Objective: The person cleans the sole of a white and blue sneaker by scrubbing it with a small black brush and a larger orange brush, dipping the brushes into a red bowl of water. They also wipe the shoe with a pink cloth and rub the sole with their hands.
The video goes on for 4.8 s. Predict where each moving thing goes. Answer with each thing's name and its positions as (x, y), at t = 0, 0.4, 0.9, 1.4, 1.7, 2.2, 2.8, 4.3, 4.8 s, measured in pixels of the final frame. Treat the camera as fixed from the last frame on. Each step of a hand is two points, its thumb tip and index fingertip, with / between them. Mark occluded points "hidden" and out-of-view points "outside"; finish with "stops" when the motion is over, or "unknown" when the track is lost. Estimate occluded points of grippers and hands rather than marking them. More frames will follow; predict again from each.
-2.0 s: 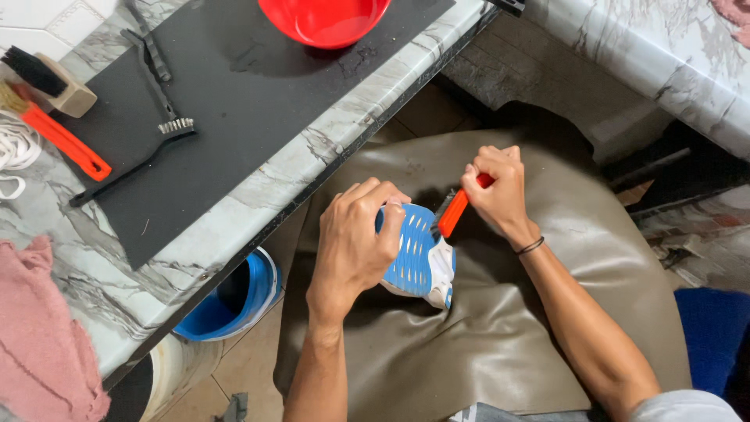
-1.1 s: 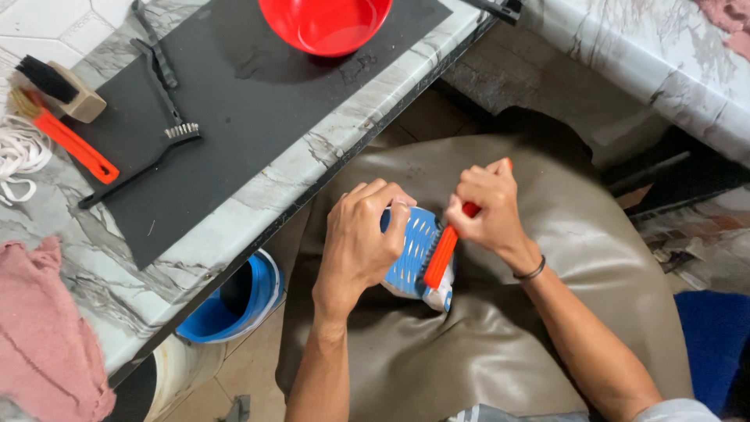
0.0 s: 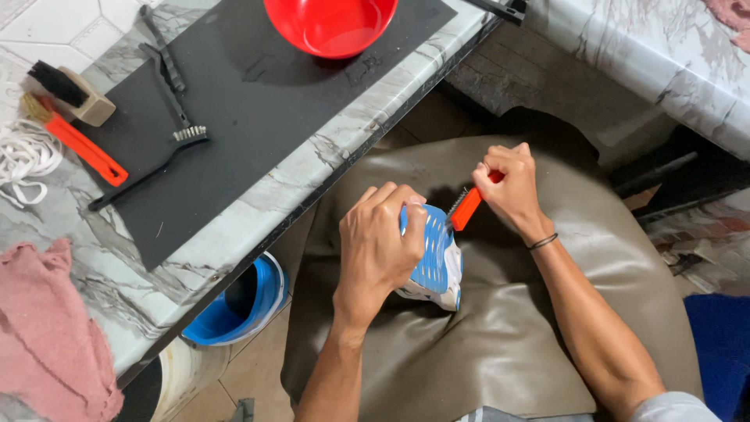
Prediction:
large orange brush: (475, 197) (467, 227) (461, 229) (461, 242) (468, 203) (463, 221) (480, 179) (477, 152) (473, 145)
left hand: (416, 201)/(421, 210) (420, 204)/(426, 214) (423, 199)/(428, 213) (419, 199)/(430, 213) (418, 196)/(430, 211) (417, 204)/(428, 214) (420, 201)/(435, 211) (384, 188)/(424, 208) (391, 188)/(418, 200)
right hand: (471, 175)/(487, 190) (467, 183)/(485, 199) (462, 175)/(480, 196) (460, 184)/(480, 204) (465, 173)/(483, 192) (459, 177)/(478, 196) (470, 155)/(487, 173) (460, 135)/(483, 153) (448, 132)/(477, 145)

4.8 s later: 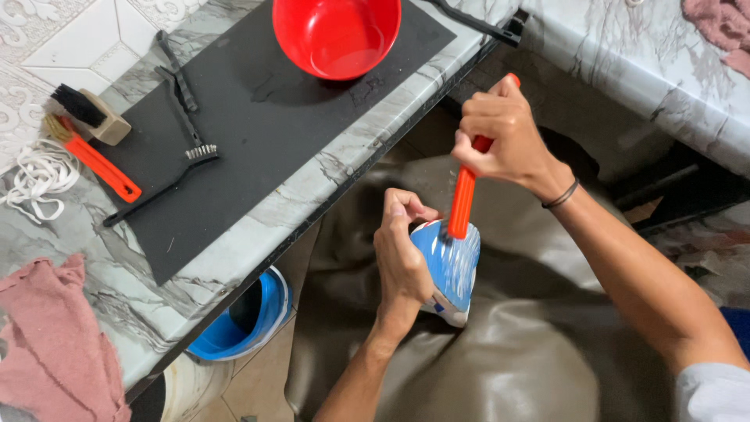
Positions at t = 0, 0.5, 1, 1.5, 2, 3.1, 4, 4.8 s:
white and blue sneaker: (448, 271) (451, 273) (453, 271) (448, 273) (443, 271) (452, 283) (435, 270) (417, 255)
large orange brush: (472, 164) (468, 163) (458, 145) (464, 153) (486, 162) (438, 237) (463, 195) (451, 265)
left hand: (394, 206)/(420, 217) (398, 205)/(421, 203) (402, 204)/(418, 168) (392, 202)/(417, 171) (394, 191)/(430, 184) (422, 200)/(434, 181) (404, 178)/(444, 183) (396, 180)/(438, 190)
right hand: (449, 151)/(476, 164) (446, 152)/(474, 165) (419, 154)/(452, 157) (424, 163)/(458, 165) (461, 151)/(487, 166) (408, 208)/(442, 205) (430, 227)/(460, 216) (427, 248)/(455, 253)

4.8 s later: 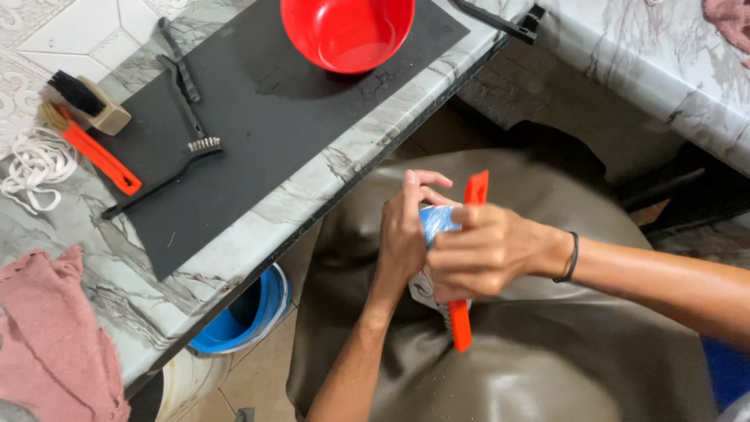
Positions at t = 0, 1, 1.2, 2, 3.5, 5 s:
white and blue sneaker: (427, 252) (429, 243) (430, 246) (437, 256) (443, 264) (438, 273)
large orange brush: (463, 264) (469, 256) (470, 269) (505, 208) (486, 217) outside
left hand: (408, 173)/(450, 185) (397, 168)/(442, 186) (394, 167)/(440, 184) (390, 167)/(441, 178) (407, 181)/(453, 188) (430, 192)/(447, 214)
right hand: (439, 246)/(467, 251) (446, 253)/(468, 247) (452, 265)/(474, 255) (476, 211)/(500, 219) (473, 170)/(493, 191) unknown

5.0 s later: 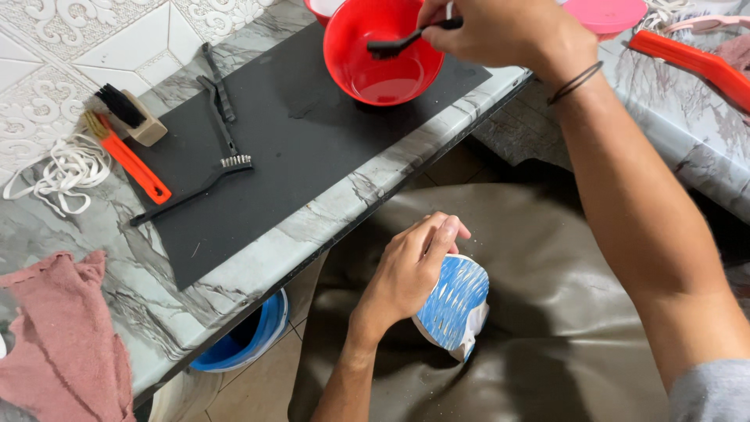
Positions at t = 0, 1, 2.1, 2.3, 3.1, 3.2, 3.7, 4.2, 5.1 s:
white and blue sneaker: (454, 302) (445, 299) (437, 287) (440, 286) (446, 290) (441, 285) (440, 287) (447, 291) (457, 302)
small black brush: hidden (451, 73) (486, 285) (483, 292) (507, 245) (482, 292) (493, 275) (518, 242) (507, 240)
left hand: (450, 223)/(463, 246) (437, 221)/(452, 238) (434, 214)/(450, 222) (435, 213)/(451, 222) (427, 207)/(446, 215) (430, 210)/(449, 218) (428, 209)/(448, 217) (420, 201)/(449, 221) (429, 207)/(467, 228)

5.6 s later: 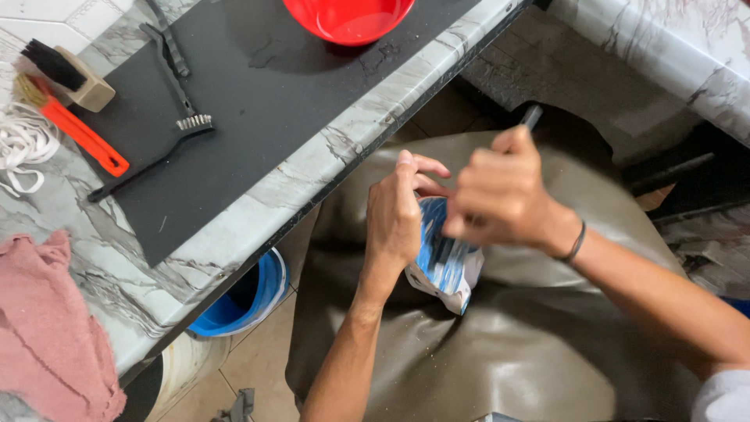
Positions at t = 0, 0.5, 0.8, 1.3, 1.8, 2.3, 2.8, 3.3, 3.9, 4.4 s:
white and blue sneaker: (443, 258) (423, 249) (436, 255) (445, 254) (470, 242) (475, 253) (491, 295) stops
small black brush: (480, 190) (462, 223) (469, 206) (480, 197) (562, 146) (600, 190) (481, 217) (478, 231) (491, 148) (503, 147)
left hand: (405, 159)/(451, 178) (393, 158)/(445, 176) (397, 155)/(448, 176) (402, 157)/(452, 180) (463, 191)/(486, 174) (423, 166)/(470, 163) (453, 189)/(473, 199) (457, 184)/(478, 202) (461, 188)/(465, 215) (459, 188)/(513, 201)
right hand: (443, 209)/(477, 213) (423, 255)/(456, 248) (434, 228)/(468, 230) (453, 198)/(480, 217) (561, 116)/(574, 159) (565, 169)/(607, 200) (445, 250)/(481, 247) (444, 272)/(479, 264) (450, 164)/(492, 180) (465, 155)/(507, 176)

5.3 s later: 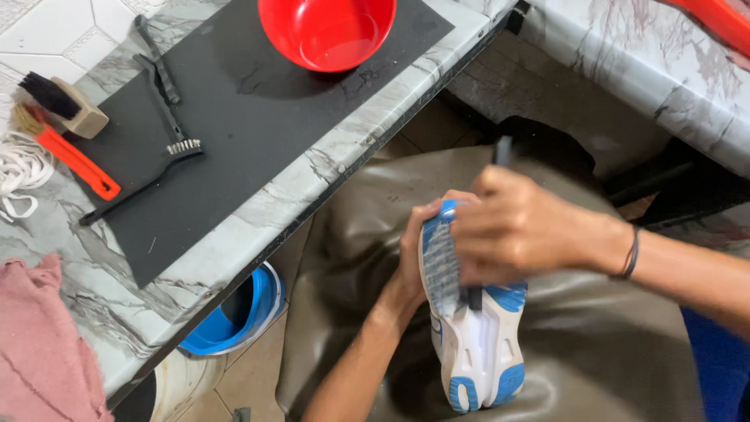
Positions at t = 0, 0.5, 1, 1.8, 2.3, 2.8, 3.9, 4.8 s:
white and blue sneaker: (475, 305) (466, 303) (482, 311) (487, 306) (478, 299) (453, 280) (436, 292) (444, 289)
small black brush: (486, 225) (497, 265) (510, 247) (477, 188) (497, 191) (513, 202) (488, 276) (495, 229)
left hand: (438, 200)/(476, 207) (428, 197)/(474, 197) (450, 204)/(490, 212) (445, 195)/(481, 216) (430, 191)/(474, 199) (391, 187)/(445, 182) (365, 282)/(403, 243) (369, 272)/(408, 236)
right hand: (450, 274)/(482, 256) (464, 293)/(484, 287) (470, 268)/(512, 273) (437, 213)/(466, 214) (457, 218)/(487, 220) (468, 217)/(507, 229) (468, 255)/(492, 284) (472, 220)/(491, 239)

